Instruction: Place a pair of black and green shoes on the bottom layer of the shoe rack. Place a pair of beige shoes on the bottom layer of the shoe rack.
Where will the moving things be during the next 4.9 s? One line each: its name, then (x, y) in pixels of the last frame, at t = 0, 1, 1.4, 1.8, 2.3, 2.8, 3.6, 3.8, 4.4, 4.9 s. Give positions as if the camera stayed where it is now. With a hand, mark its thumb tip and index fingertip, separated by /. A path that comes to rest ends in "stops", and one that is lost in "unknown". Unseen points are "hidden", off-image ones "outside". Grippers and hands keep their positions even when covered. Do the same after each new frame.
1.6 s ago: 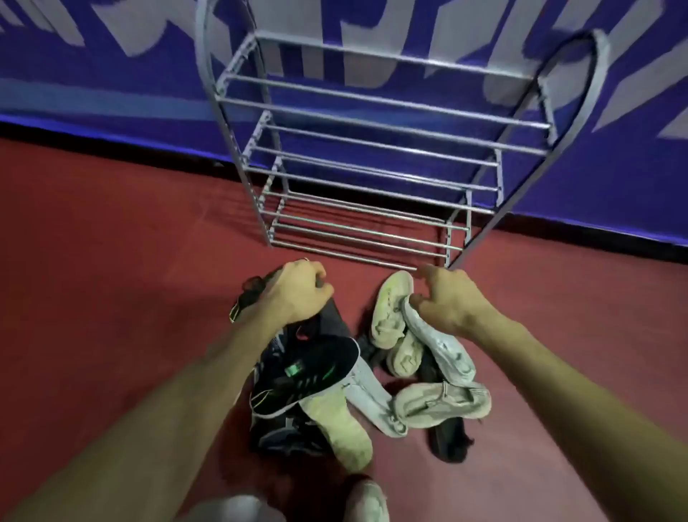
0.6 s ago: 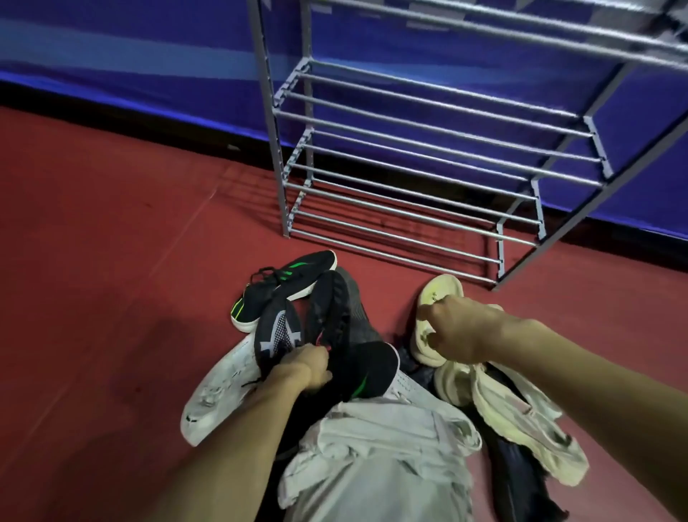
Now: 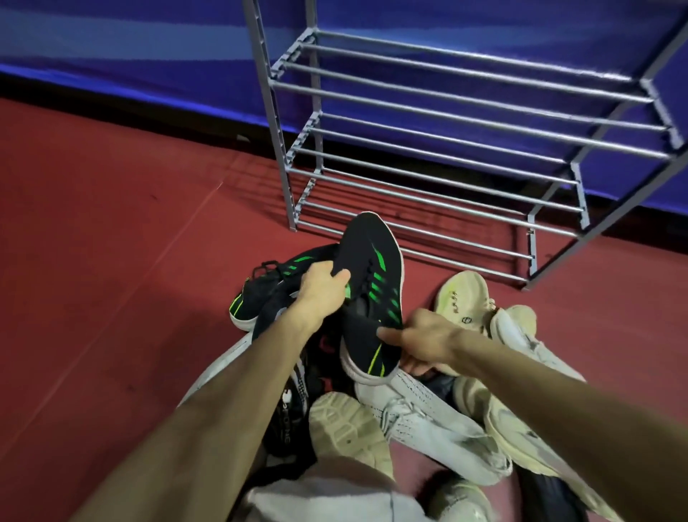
black shoe with green stripes: (371, 296) (401, 277) (473, 260) (505, 253) (508, 242) (507, 244) stops
black shoe with green stripes: (277, 284) (295, 269) (338, 242) (430, 229) (460, 233) stops
beige shoe with lime accent: (463, 307) (463, 307) (463, 307) (463, 307) (463, 307) (463, 307) (460, 343) (451, 337) (441, 344) (398, 313)
beige shoe with lime accent: (495, 361) (495, 361) (495, 361) (495, 361) (495, 361) (495, 361) (495, 361) (510, 346) (509, 343) (437, 328)
left hand: (346, 270)/(349, 280) (255, 263)/(239, 270) (320, 203)/(310, 207) (392, 218)/(382, 226) (465, 253)/(444, 260) (440, 252)/(441, 246) (430, 336)/(428, 346) (423, 333)/(419, 342) (417, 332)/(406, 340) (386, 297)/(373, 308)
right hand: (377, 331)/(395, 359) (436, 305)/(431, 319) (494, 294)/(499, 297) (530, 288)/(523, 293) (507, 274)/(510, 273) (514, 295)/(517, 275) (527, 354)/(525, 358) (518, 350)/(519, 356) (493, 342)/(490, 342) (451, 325)/(449, 328)

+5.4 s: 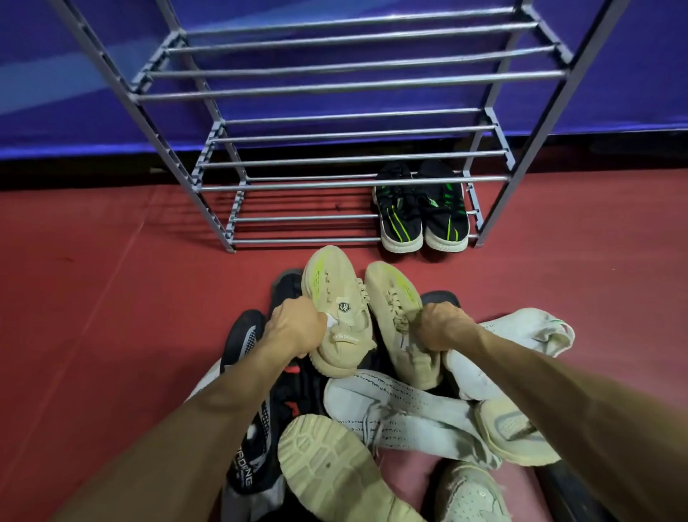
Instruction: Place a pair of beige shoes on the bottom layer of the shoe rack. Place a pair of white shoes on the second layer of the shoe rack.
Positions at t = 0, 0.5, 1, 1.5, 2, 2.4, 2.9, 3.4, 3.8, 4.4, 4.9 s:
beige shoe with lime accent: (337, 310) (335, 264) (317, 235) (304, 195) (306, 203) stops
beige shoe with lime accent: (402, 323) (400, 260) (378, 237) (348, 200) (350, 200) (353, 197) stops
white knit shoe with green heel marks: (511, 347) (511, 347) (511, 347) (511, 347) (511, 347) (511, 347) (511, 347) (484, 348) (480, 347) (439, 357) (451, 333)
white knit shoe with green heel marks: (406, 418) (406, 418) (406, 418) (406, 418) (406, 418) (406, 418) (406, 418) (406, 418) (406, 418) (406, 418) (404, 362)
left hand: (318, 312)/(307, 325) (307, 272)/(308, 288) (299, 248)/(294, 250) (280, 212)/(275, 214) (321, 227)/(295, 219) (316, 225)/(295, 221) (360, 264)/(351, 251) (444, 334)/(437, 340) (421, 341)/(420, 339) (380, 329)/(381, 328) (379, 289)/(368, 284)
right hand: (419, 334)/(426, 331) (423, 261)/(428, 271) (398, 235)/(402, 244) (365, 206)/(367, 210) (349, 228)/(362, 222) (368, 234)/(366, 210) (423, 271)/(422, 257) (557, 335)/(552, 315) (561, 353)/(549, 333) (470, 330)/(467, 329) (475, 315)/(476, 324)

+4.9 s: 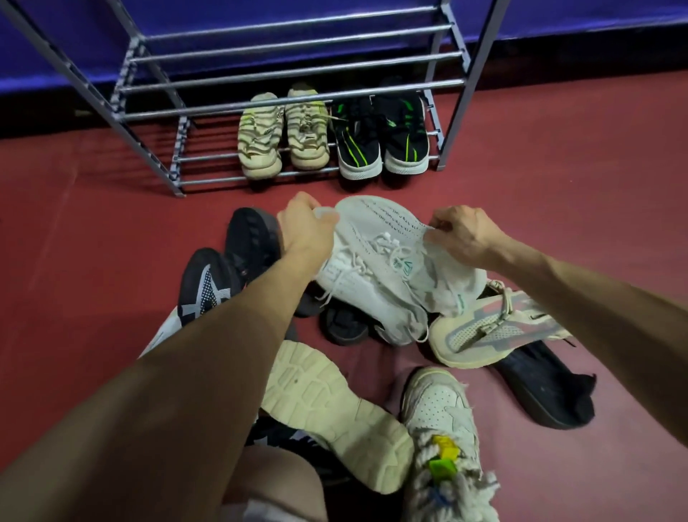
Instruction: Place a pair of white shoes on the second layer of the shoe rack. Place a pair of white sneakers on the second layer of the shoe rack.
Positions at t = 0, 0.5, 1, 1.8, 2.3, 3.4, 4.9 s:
white knit shoe with green heel marks: (411, 253) (410, 257) (411, 260) (396, 175) (403, 65) (433, 26) hidden
white knit shoe with green heel marks: (365, 285) (364, 288) (361, 274) (324, 170) (340, 71) (374, 24) (296, 49)
black sneaker with grey pattern: (206, 291) (206, 291) (206, 291) (206, 291) hidden hidden (184, 343)
left hand: (332, 211)/(321, 208) (323, 259)/(271, 238) (360, 267)/(338, 299) (311, 187)/(309, 214) (320, 69)/(310, 96) (355, 62)/(349, 78) (183, 344)/(165, 345)
right hand: (431, 229)/(432, 239) (452, 250)/(458, 263) (451, 260)/(457, 281) (433, 190)/(446, 213) (445, 60)/(447, 81) (427, 76)/(442, 73) (314, 311)/(317, 307)

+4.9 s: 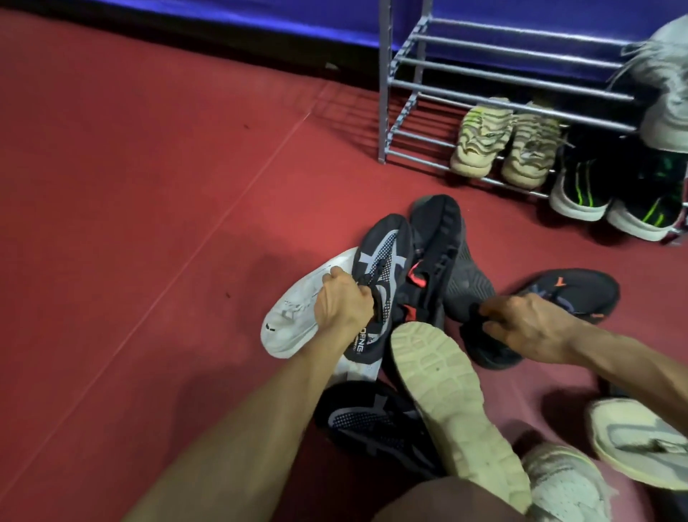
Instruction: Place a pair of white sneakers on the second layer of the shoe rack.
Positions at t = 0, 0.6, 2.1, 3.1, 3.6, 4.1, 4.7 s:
white sneaker with black lettering: (301, 307) (301, 307) (294, 322) (300, 197) (412, 199) (413, 208) (513, 89)
white sneaker with black lettering: (357, 368) (357, 368) (346, 338) (342, 245) (450, 250) (465, 243) (586, 107)
black sneaker with grey pattern: (380, 285) (377, 286) (413, 282) stops
left hand: (359, 284)/(341, 277) (347, 294)/(345, 299) (274, 331)/(268, 331) (281, 204)/(274, 225) (399, 189)/(384, 201) (391, 199)/(378, 212) (489, 83)/(469, 102)
right hand: (485, 319)/(484, 317) (470, 312)/(465, 312) (372, 285)/(379, 287) (343, 215)/(351, 236) (447, 219)/(447, 237) (490, 245)/(499, 269) (623, 96)/(628, 129)

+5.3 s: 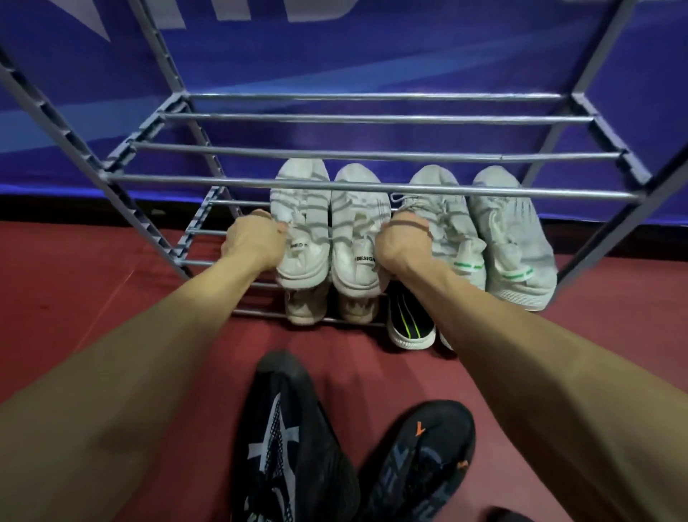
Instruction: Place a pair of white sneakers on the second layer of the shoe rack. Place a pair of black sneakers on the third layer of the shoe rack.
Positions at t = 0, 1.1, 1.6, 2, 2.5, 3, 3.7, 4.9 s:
white sneaker with black lettering: (359, 229) (358, 252) stops
black sneaker with grey pattern: (274, 457) (274, 457) (293, 452) (300, 446) (208, 515) outside outside (458, 133)
black sneaker with grey pattern: outside outside outside outside outside outside outside (565, 141)
left hand: (275, 231)/(271, 234) (256, 306)/(252, 313) (254, 475)/(244, 459) outside outside outside outside (449, 102)/(424, 116)
right hand: (384, 232)/(385, 233) (407, 300)/(413, 301) (375, 450)/(393, 431) unknown

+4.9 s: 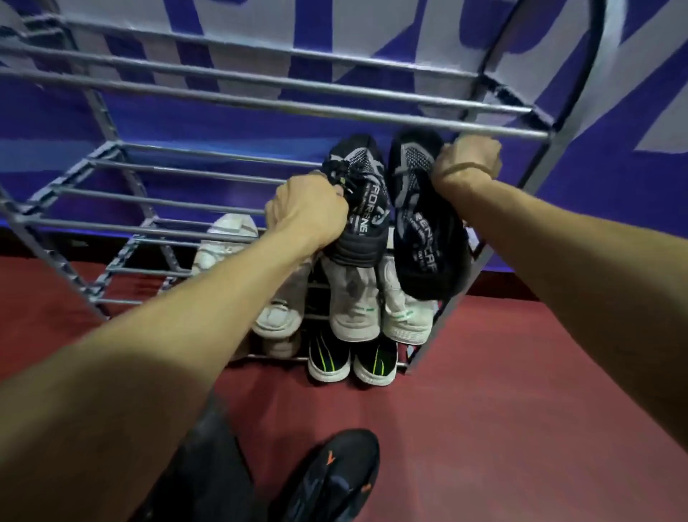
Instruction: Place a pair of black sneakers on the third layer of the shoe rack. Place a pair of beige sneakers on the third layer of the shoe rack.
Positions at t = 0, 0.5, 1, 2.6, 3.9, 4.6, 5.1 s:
black sneaker with grey pattern: (356, 201) (361, 211) (373, 202) stops
black sneaker with grey pattern: (426, 215) (429, 220) (422, 205) hidden (440, 216) stops
beige sneaker with pink and grey panels: outside outside outside outside outside (246, 347) (281, 201)
beige sneaker with pink and grey panels: outside outside outside outside outside (65, 363) (182, 200)
left hand: (338, 184)/(324, 189) (354, 199)/(338, 215) (348, 270)/(333, 255) outside outside (46, 363)/(50, 392) (152, 183)/(148, 208)
right hand: (453, 153)/(456, 154) (452, 163)/(459, 164) (444, 237)/(445, 217) outside outside (274, 392)/(301, 435) (299, 196)/(320, 211)

